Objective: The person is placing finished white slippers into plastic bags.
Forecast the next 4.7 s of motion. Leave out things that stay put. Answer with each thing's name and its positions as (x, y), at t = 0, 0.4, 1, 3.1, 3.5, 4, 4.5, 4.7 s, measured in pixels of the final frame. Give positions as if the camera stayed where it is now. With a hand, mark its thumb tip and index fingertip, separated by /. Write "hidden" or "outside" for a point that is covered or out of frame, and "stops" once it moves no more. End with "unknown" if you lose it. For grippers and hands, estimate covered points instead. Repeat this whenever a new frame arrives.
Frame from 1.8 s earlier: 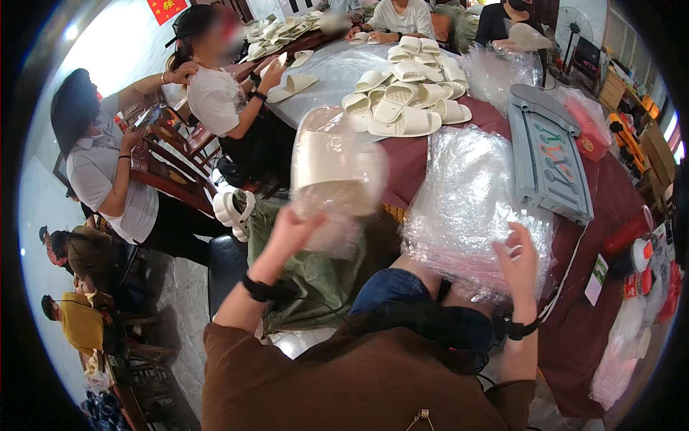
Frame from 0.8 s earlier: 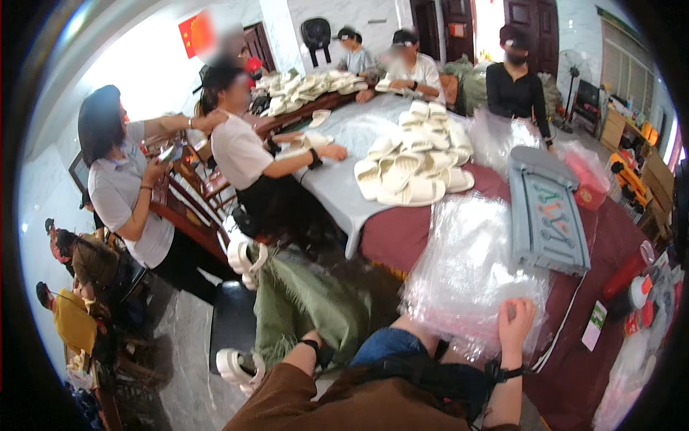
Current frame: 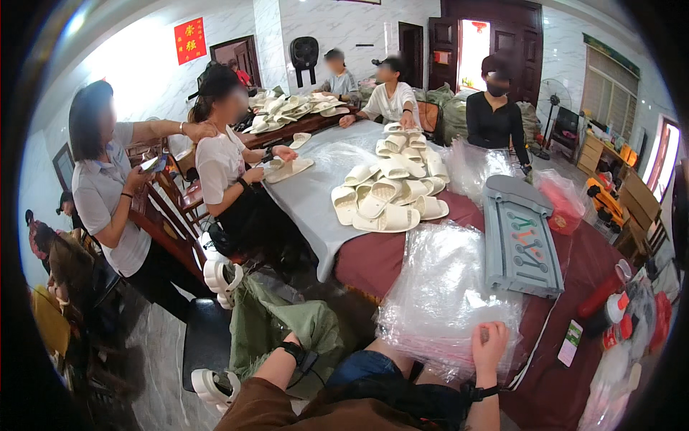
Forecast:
white slipper: (386, 220) (386, 220) (386, 220) (485, 307) (462, 297) (461, 292) (459, 291) (463, 281)
white slipper: (378, 198) (378, 198) (378, 198) (423, 299) (424, 296) (427, 296) (425, 299) (431, 290)
left hand: (303, 326)/(299, 322) (266, 317)/(266, 315) (369, 257)/(365, 241) (424, 297)/(420, 295) (420, 297)/(412, 282) (424, 300)/(412, 283) (427, 301)/(414, 281) (417, 295)/(411, 282)
right hand: (478, 331)/(483, 328) (474, 329)/(479, 328) (476, 330)/(482, 329) (488, 331)/(504, 309) (469, 310)/(480, 292) (440, 302)/(454, 295) (434, 289)/(447, 294) (446, 279)/(453, 292)

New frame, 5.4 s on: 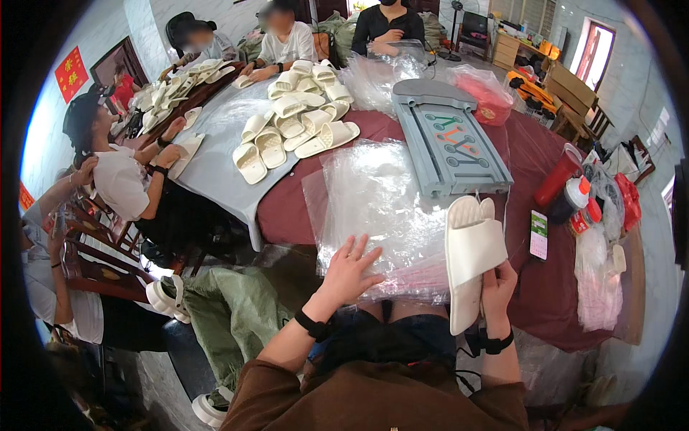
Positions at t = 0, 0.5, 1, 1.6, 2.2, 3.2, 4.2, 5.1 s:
white slipper: (487, 242) (433, 271) (432, 246) (424, 241) (400, 199) (396, 219) (396, 220) (411, 219)
white slipper: (467, 262) (403, 305) (399, 284) (394, 280) (361, 205) (355, 222) (354, 227) (370, 232)
clear plastic bag: (371, 221) (367, 210) (362, 206) (359, 212) (368, 222) (380, 233) (368, 223) (383, 228)
left hand: (382, 279)/(382, 249) (375, 235)/(380, 223) (389, 247)/(395, 215) (385, 243)/(394, 215) (389, 264)/(410, 244) (326, 281)/(338, 269) (333, 243)/(336, 244) (362, 266)/(361, 243)
right hand: (487, 259)/(483, 253) (422, 295)/(433, 290) (402, 253)/(415, 254) (400, 250)/(411, 252) (377, 211)/(383, 206) (448, 267)/(437, 259) (402, 249)/(410, 231) (412, 252)/(440, 217)

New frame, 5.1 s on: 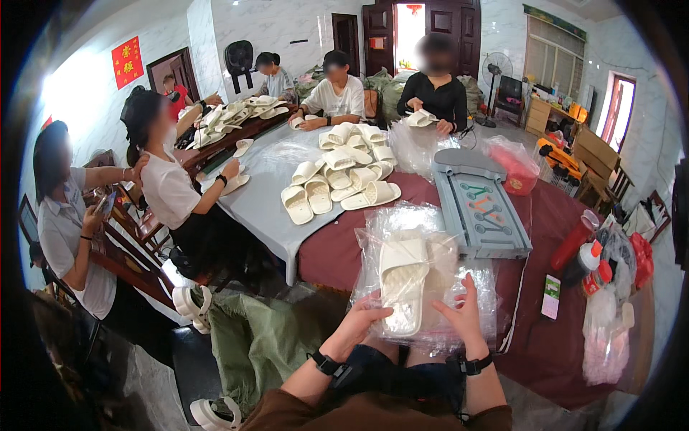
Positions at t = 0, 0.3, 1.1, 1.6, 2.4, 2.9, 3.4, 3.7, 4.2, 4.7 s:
green woven sack: (262, 343) (262, 343) (262, 343) (278, 342) (274, 342) (278, 345) (257, 330) stops
white slipper: (439, 275) (451, 267) (234, 328) hidden hidden hidden hidden hidden hidden hidden
white slipper: (403, 282) (393, 272) (220, 314) hidden hidden hidden hidden hidden hidden hidden
clear plastic bag: (415, 280) (422, 277) (226, 326) hidden hidden hidden hidden hidden hidden hidden
white slipper: (370, 195) (370, 195) (370, 195) (370, 195) (370, 195) (370, 195) (370, 195) (359, 194) (388, 157) (433, 170)
left hand: (391, 310)/(392, 292) (398, 314)/(398, 293) (219, 336)/(209, 326) (270, 363)/(269, 357) (275, 334)/(280, 332) (276, 318)/(269, 317) (352, 233)/(344, 218) (365, 197)/(354, 189) (382, 146)/(381, 141) (425, 177)/(424, 151)
right hand: (435, 305)/(464, 276) (425, 308)/(430, 292) (453, 302)/(459, 292) (455, 302)/(461, 293) unknown

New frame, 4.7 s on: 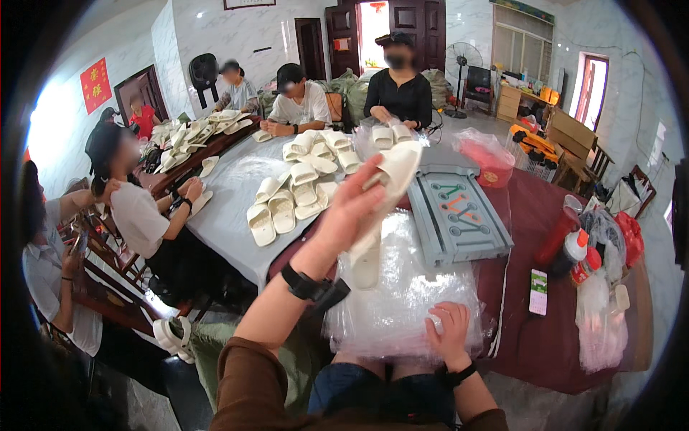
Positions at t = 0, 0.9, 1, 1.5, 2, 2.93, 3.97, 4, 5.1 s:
white slipper: (390, 183) (407, 275) (403, 277) (391, 268) (436, 268) (426, 325) (404, 278) (403, 279) (394, 295)
white slipper: (366, 253) (361, 290) (358, 291) (360, 288) (423, 279) (401, 361) (369, 281) (367, 281) (357, 295)
clear plastic bag: hidden (381, 288) (381, 288) (381, 288) (384, 288) (370, 273) (384, 299) (384, 300) (385, 309)
left hand: (382, 191)/(382, 160) (386, 335)/(383, 313) (383, 336)/(381, 314) (382, 337)/(384, 311) (382, 341)/(374, 317) (379, 321)/(386, 300) (396, 352)/(416, 335) (393, 353)/(413, 335) (336, 347)/(345, 331)
right hand: (429, 321)/(435, 310) (432, 279)/(432, 266) (422, 279)/(425, 265) (374, 284)/(386, 273) (438, 269)/(437, 272) (416, 348)/(420, 341) (380, 288)/(386, 276) (378, 286)/(383, 273) (442, 340)/(433, 333)

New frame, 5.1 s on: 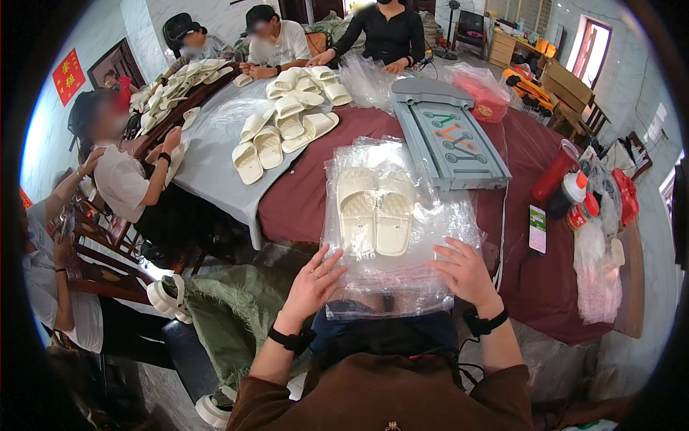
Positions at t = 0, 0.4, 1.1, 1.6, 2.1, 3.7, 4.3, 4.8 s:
green woven sack: (231, 312) (231, 312) (231, 312) (231, 312) (231, 312) (264, 319) (255, 310) (248, 312)
white slipper: (394, 214) (394, 214) (392, 229) (398, 232) (414, 212) hidden hidden hidden
white slipper: (357, 211) (357, 211) (352, 230) (358, 227) (354, 226) hidden hidden hidden
left hand: (334, 284)/(343, 265) (330, 256)/(330, 258) (334, 248)/(339, 242) (353, 245)/(356, 243) (354, 255)/(365, 242) (251, 308)/(247, 306) (257, 307)/(244, 306) (262, 279)/(265, 278)
right hand: (445, 272)/(435, 264) (445, 253)/(448, 254) (397, 258)/(408, 236) (402, 254)/(424, 222) (407, 244)/(410, 222) (432, 246)/(437, 238) stops

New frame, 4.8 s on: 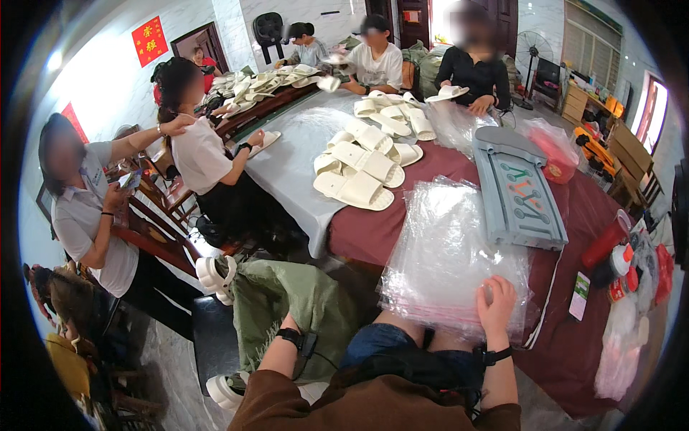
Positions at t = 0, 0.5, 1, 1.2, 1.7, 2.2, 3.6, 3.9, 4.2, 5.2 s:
green woven sack: (293, 312) (293, 321) (287, 317) (286, 314) (282, 319) (271, 307) stops
white slipper: (354, 191) (354, 191) (354, 191) (354, 191) (354, 191) (354, 191) (359, 191) (408, 186) (473, 251) (473, 254)
white slipper: (368, 164) (368, 164) (368, 164) (368, 164) (368, 164) (368, 164) (363, 162) (380, 156) (435, 216) (431, 251)
left hand: (312, 285)/(315, 286) (307, 286)/(307, 283) (320, 313)/(317, 314) (325, 315)/(321, 314) (342, 324)/(340, 321) (375, 273)/(365, 268) (369, 170)/(362, 171) (405, 156)/(407, 162) (449, 200)/(461, 194) (433, 290)/(426, 264)

